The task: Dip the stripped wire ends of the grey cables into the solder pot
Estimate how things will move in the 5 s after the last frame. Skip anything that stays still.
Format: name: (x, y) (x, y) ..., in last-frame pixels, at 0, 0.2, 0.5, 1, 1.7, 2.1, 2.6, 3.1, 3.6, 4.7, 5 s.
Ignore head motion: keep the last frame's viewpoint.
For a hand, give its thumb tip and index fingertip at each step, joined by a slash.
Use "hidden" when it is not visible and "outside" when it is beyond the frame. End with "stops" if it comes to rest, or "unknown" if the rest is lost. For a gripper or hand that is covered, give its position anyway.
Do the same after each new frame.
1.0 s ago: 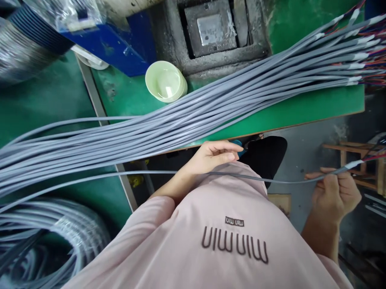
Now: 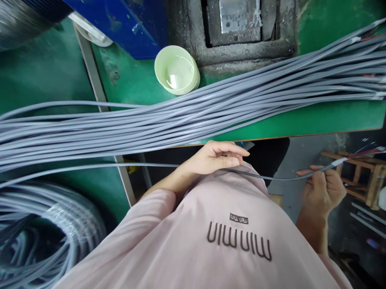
grey cable with stripped wire ends: (326, 168) (322, 168) (321, 172) (324, 178) (294, 172) (261, 155) (193, 181) (209, 216) stops
grey cable with stripped wire ends: hidden hidden hidden hidden hidden hidden hidden hidden (309, 136) (237, 150) (238, 150)
left hand: (239, 164)/(249, 155) (237, 165)/(247, 155) (237, 167)/(247, 157) (237, 166)/(247, 157) (243, 180)/(252, 165) (241, 169)/(253, 150) (206, 149)/(226, 142) (244, 147)/(245, 133) (257, 154)/(255, 147) (212, 140)/(213, 130) (211, 132)/(218, 134)
right hand: (315, 172)/(313, 169) (313, 171)/(310, 167) (314, 174)/(309, 171) (314, 180)/(311, 175) (287, 169)/(282, 162) (265, 152)/(262, 147) (228, 156)/(227, 152) (287, 168)/(288, 167) (348, 128)/(322, 117) (240, 154)/(235, 147) (240, 155)/(233, 149)

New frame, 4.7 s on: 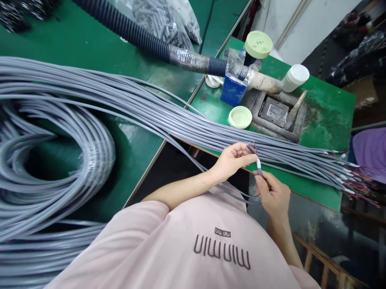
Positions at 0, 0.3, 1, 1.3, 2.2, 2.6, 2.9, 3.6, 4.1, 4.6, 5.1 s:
grey cable with stripped wire ends: (260, 173) (261, 173) (260, 168) (258, 169) (257, 169) (257, 169) (255, 168) (255, 167) (253, 167) (252, 167) (263, 190)
left hand: (259, 157)/(253, 154) (257, 154)/(253, 158) (256, 153)/(255, 151) (253, 151)/(251, 148) (255, 149)/(249, 149) (255, 152)/(251, 151) (256, 155)/(250, 153) (256, 154)/(250, 150) (255, 152)/(249, 150) (256, 151)/(250, 149) (260, 173)/(261, 174)
right hand: (257, 178)/(253, 172) (258, 178)/(253, 173) (256, 174)/(252, 170) (255, 174)/(251, 170) (254, 174)/(250, 171) (253, 174)/(249, 170) (252, 173)/(248, 170) (251, 172)/(247, 169) (250, 172)/(246, 168) (249, 171)/(244, 168) (265, 163)/(254, 164)

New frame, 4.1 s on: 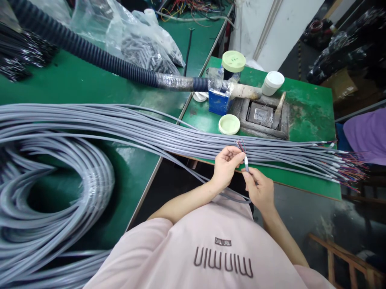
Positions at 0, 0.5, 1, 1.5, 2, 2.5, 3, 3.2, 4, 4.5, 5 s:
grey cable with stripped wire ends: (247, 169) (246, 168) (259, 189) (258, 161) (262, 143) (275, 137) (289, 135) (287, 135) (269, 150) (246, 160) (247, 164)
left hand: (245, 154)/(240, 153) (246, 153)/(241, 152) (254, 173)/(254, 173) (241, 150)/(240, 149) (229, 150)/(232, 143) (229, 150)/(231, 146) (229, 150)/(232, 146) (229, 150)/(232, 146) (236, 149)/(236, 145) (239, 149)/(238, 148) (244, 155)/(250, 152)
right hand: (245, 174)/(241, 171) (244, 174)/(240, 171) (256, 163)/(247, 166) (248, 148)/(247, 149) (235, 119)/(236, 122) (250, 111)/(252, 113) (270, 112)/(274, 113) (269, 113)/(273, 112) (261, 131)/(263, 139) (244, 153)/(241, 147) (248, 158)/(248, 147)

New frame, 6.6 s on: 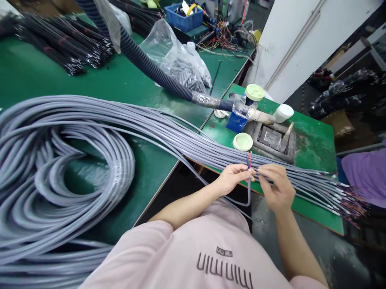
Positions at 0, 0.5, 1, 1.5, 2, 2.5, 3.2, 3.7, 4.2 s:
grey cable with stripped wire ends: (249, 185) (251, 189) (250, 181) (251, 187) (252, 187) (256, 191) (254, 189) (267, 173) (286, 128)
left hand: (251, 173)/(254, 174) (255, 181)/(256, 180) (251, 170)/(254, 170) (259, 178)/(256, 178) (260, 182)/(259, 183) (264, 181)/(260, 182) (257, 178)/(253, 178) (256, 176)/(259, 166) (257, 192)/(263, 187)
right hand: (260, 178)/(257, 172) (258, 164)/(259, 168) (259, 175)/(255, 170) (262, 170)/(263, 160) (257, 171)/(259, 172) (280, 159)/(282, 163) (264, 167)/(263, 168) (265, 175)/(264, 166) (279, 128)/(274, 128)

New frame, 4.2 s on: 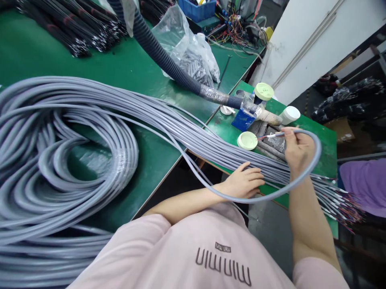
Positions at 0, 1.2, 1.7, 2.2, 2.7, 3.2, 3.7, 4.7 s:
grey cable with stripped wire ends: (296, 131) (304, 128) (302, 127) (307, 130) (279, 196) (270, 200) (268, 200) (266, 205)
left hand: (259, 192)/(265, 188) (255, 190)/(260, 187) (254, 190)/(261, 187) (259, 203)/(267, 199) (278, 185)/(278, 184) (281, 192)/(279, 195) (278, 191)/(279, 197) (273, 186)/(275, 203)
right hand: (289, 130)/(283, 130) (301, 128)/(298, 129) (295, 127)/(293, 131) (300, 130)/(296, 132) (275, 202)/(275, 195) (272, 211)/(267, 205) (271, 212)/(263, 205) (266, 217)/(260, 211)

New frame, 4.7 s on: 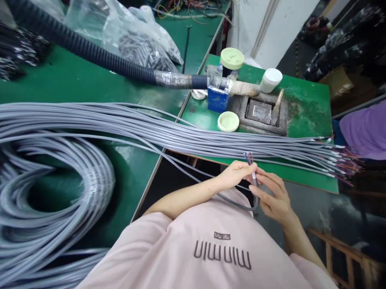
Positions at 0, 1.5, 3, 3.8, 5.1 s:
grey cable with stripped wire ends: (255, 183) (272, 193) hidden hidden hidden
grey cable with stripped wire ends: hidden (294, 180) (268, 175) (265, 175) (264, 172)
left hand: (257, 163)/(265, 178) (270, 176)/(268, 174) (265, 165)/(264, 161) (265, 153)/(261, 158) (262, 157)/(257, 158)
right hand: (260, 194)/(250, 190) (303, 175)/(291, 169) (267, 178)/(261, 187) (269, 174)/(265, 187) (262, 160)/(261, 154)

